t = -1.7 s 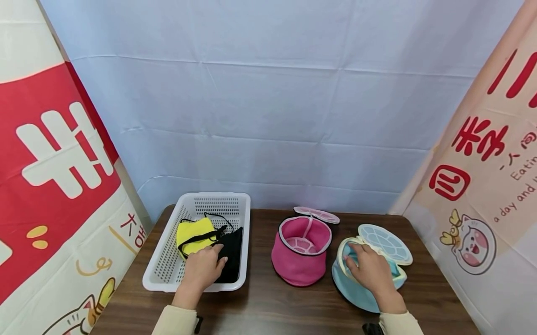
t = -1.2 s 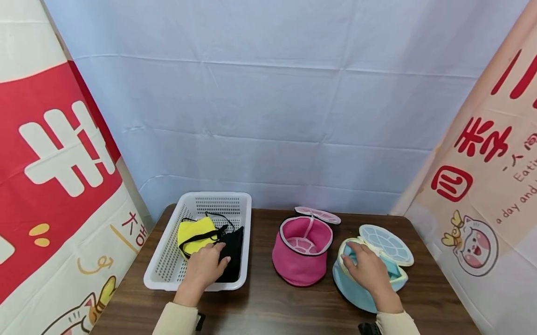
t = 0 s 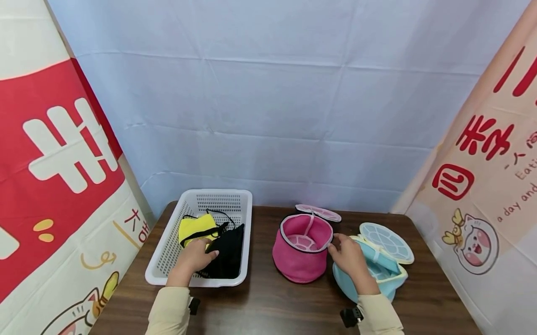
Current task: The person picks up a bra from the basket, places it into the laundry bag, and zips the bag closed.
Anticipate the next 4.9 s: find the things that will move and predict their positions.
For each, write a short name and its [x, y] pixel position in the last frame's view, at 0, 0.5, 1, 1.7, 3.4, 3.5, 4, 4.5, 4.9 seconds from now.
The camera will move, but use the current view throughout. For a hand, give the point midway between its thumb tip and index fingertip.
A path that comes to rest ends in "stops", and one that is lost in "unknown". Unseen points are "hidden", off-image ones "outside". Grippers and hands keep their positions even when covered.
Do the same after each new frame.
left hand: [220, 246] [216, 246] [216, 246] [212, 252] [215, 254] [215, 255] [215, 255] stops

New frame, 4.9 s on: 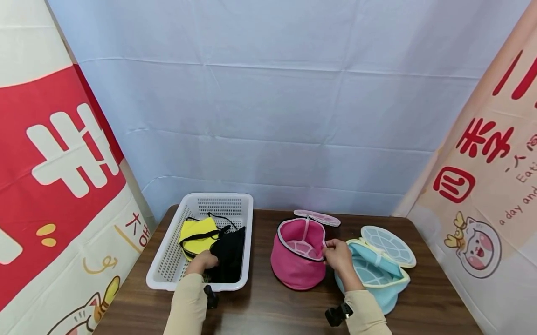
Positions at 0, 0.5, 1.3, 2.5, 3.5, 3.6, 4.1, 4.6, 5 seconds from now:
black bra: [227, 255] [227, 255] [225, 255] [225, 251] [224, 246] [224, 245] [225, 241] [225, 237] [223, 232]
left hand: [220, 260] [220, 259] [215, 257] [211, 251] [213, 242] [214, 243] [214, 239] [213, 233] [211, 230]

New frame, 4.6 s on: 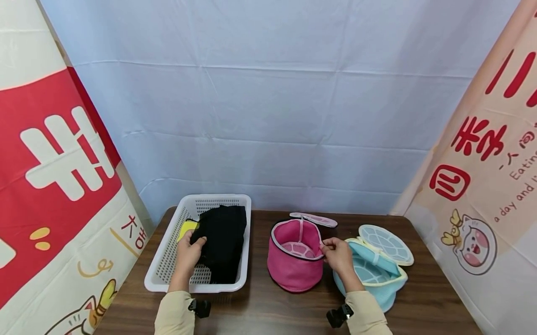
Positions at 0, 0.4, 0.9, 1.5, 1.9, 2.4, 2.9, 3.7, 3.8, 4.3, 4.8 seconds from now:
black bra: [222, 238] [221, 233] [221, 228] [222, 220] [222, 216] [227, 211] [237, 209] [247, 204] [249, 203] [258, 199] [266, 197]
left hand: [211, 234] [209, 231] [210, 229] [209, 223] [208, 218] [213, 212] [219, 208] [231, 204] [232, 203] [240, 201] [247, 197]

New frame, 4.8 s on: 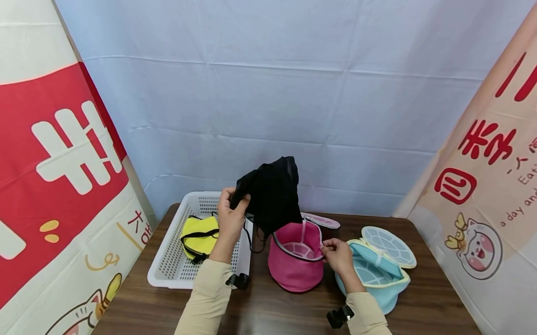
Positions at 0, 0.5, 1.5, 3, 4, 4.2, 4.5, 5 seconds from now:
black bra: [271, 195] [282, 192] [295, 185] [300, 195] [297, 205] [295, 208] stops
left hand: [252, 195] [263, 192] [277, 186] [283, 198] [281, 205] [280, 206] [281, 209] [284, 210]

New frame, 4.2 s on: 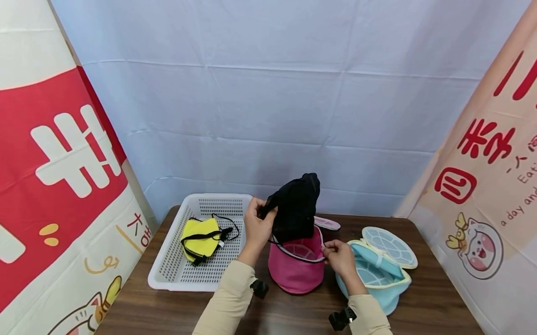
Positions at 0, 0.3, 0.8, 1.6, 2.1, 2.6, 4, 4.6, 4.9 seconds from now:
black bra: [294, 208] [295, 211] [297, 211] [299, 219] [299, 226] [300, 231] [296, 239] stops
left hand: [279, 207] [280, 210] [283, 211] [286, 217] [287, 223] [288, 224] [294, 233] stops

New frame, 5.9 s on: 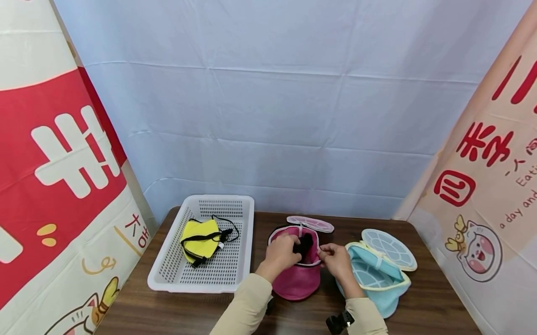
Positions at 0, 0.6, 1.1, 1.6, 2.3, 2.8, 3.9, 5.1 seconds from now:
black bra: [303, 247] [305, 250] [308, 252] [308, 253] [301, 250] [306, 252] [299, 257] [299, 257]
left hand: [305, 250] [309, 253] [312, 258] [312, 267] [312, 274] [317, 265] [299, 243] [278, 244]

